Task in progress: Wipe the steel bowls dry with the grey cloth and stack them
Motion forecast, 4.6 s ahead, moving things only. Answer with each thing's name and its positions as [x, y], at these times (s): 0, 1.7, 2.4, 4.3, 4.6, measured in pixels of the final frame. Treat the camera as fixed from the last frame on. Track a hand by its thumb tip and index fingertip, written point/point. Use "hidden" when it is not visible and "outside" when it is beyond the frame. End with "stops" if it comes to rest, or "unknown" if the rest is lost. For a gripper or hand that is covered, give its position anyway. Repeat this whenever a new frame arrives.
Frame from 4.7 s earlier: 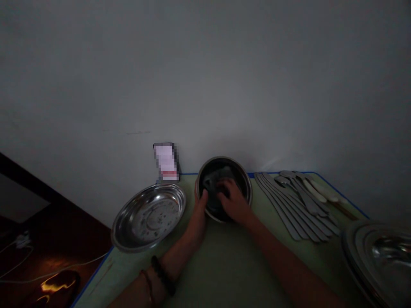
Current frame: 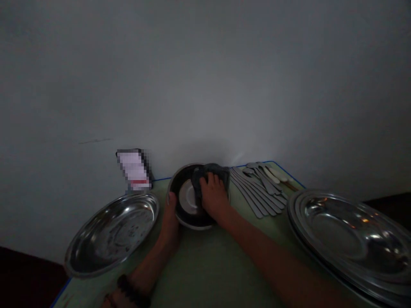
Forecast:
round steel bowl: [198, 197] hidden [194, 194] hidden [190, 194]
grey cloth: [209, 178] [193, 203] [191, 183] [192, 207] [217, 187]
right hand: [205, 189]/[201, 184] [187, 228]/[184, 211] [181, 202]/[175, 186] [190, 227]/[182, 219] [211, 206]/[207, 190]

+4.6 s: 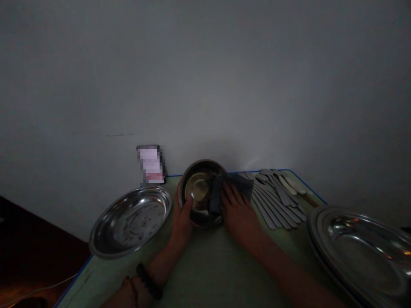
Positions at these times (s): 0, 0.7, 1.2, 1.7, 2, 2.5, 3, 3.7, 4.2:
round steel bowl: [204, 192] [213, 196] [215, 187] [223, 181] [215, 180] [211, 180] [212, 183] [216, 182] [214, 181]
grey cloth: [230, 188] [227, 175] [237, 174] [227, 165] [238, 163] [237, 167] [230, 183] stops
left hand: [189, 193]/[183, 181] [202, 217]/[191, 180] [199, 195]/[196, 186] [203, 197]/[203, 192] [201, 199]/[204, 210] [200, 193]/[202, 199] [201, 196]/[200, 196] [201, 195]/[203, 190] [210, 203]/[210, 196]
right hand: [223, 206]/[219, 191] [222, 174]/[234, 168] [237, 174]/[239, 172] [237, 170]/[225, 164] [235, 169]/[236, 165] [234, 168]/[237, 168] [227, 178]/[230, 177] [230, 178]/[233, 176] [227, 180]/[231, 176]

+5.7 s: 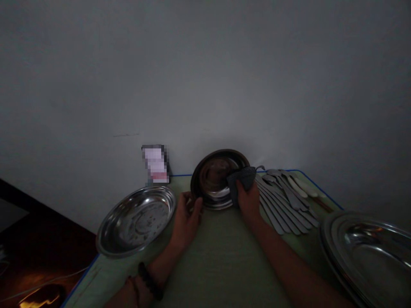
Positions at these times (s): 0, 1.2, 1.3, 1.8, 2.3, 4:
round steel bowl: [220, 179] [218, 178] [222, 179] [221, 180] [219, 178] [212, 167]
grey cloth: [241, 181] [237, 180] [242, 179] [241, 179] [239, 178] [238, 153]
left hand: [202, 197]/[197, 199] [199, 197]/[194, 199] [205, 202]/[200, 203] [200, 197]/[194, 199] [198, 196]/[194, 197] [200, 171]/[193, 155]
right hand: [238, 178]/[241, 176] [235, 179]/[237, 177] [235, 179]/[239, 176] [237, 177]/[239, 175] [237, 178]/[238, 176] [237, 160]/[251, 139]

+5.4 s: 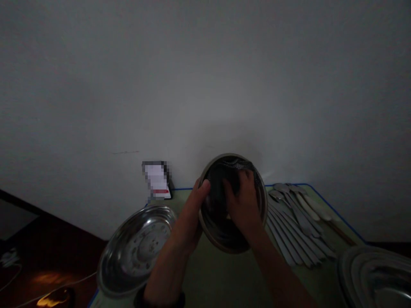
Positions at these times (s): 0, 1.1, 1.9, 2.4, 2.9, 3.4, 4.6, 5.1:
round steel bowl: [232, 203] [236, 203] [222, 204] [233, 210] [208, 183] [219, 194] [207, 175] [211, 226]
grey cloth: [226, 181] [223, 185] [237, 173] [232, 182] [202, 196] [243, 183] [235, 179] [223, 185]
left hand: [210, 178]/[216, 170] [211, 181]/[218, 176] [209, 181]/[207, 169] [214, 185]/[218, 171] [182, 178]/[189, 171] [194, 179]/[197, 164] [184, 183]/[182, 164] [210, 196]/[212, 181]
right hand: [226, 180]/[227, 170] [216, 189]/[212, 178] [230, 182]/[226, 179] [225, 185]/[221, 180] [195, 211]/[192, 212] [241, 182]/[255, 171] [241, 171]/[239, 169] [227, 190]/[221, 190]

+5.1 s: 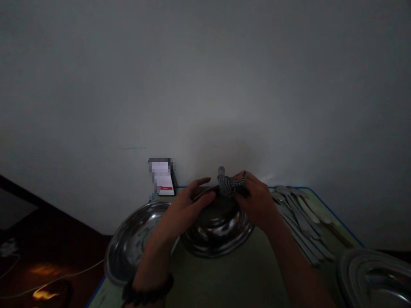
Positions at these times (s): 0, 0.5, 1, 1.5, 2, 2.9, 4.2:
round steel bowl: [217, 221] [209, 170] [219, 209] [203, 171] [230, 223] [220, 234] [203, 183]
grey cloth: [229, 183] [236, 179] [241, 177] [239, 171] [248, 177] [231, 179] [234, 184]
left hand: [217, 192]/[218, 178] [196, 185]/[188, 167] [212, 190]/[214, 176] [183, 170]/[174, 157] [216, 196]/[221, 177] [208, 205]/[214, 188] [179, 170]/[174, 155]
right hand: [233, 188]/[226, 187] [239, 173]/[240, 173] [245, 181]/[242, 179] [238, 174]/[237, 173] [248, 181]/[246, 176] [237, 187]/[234, 187] [236, 181]/[233, 194]

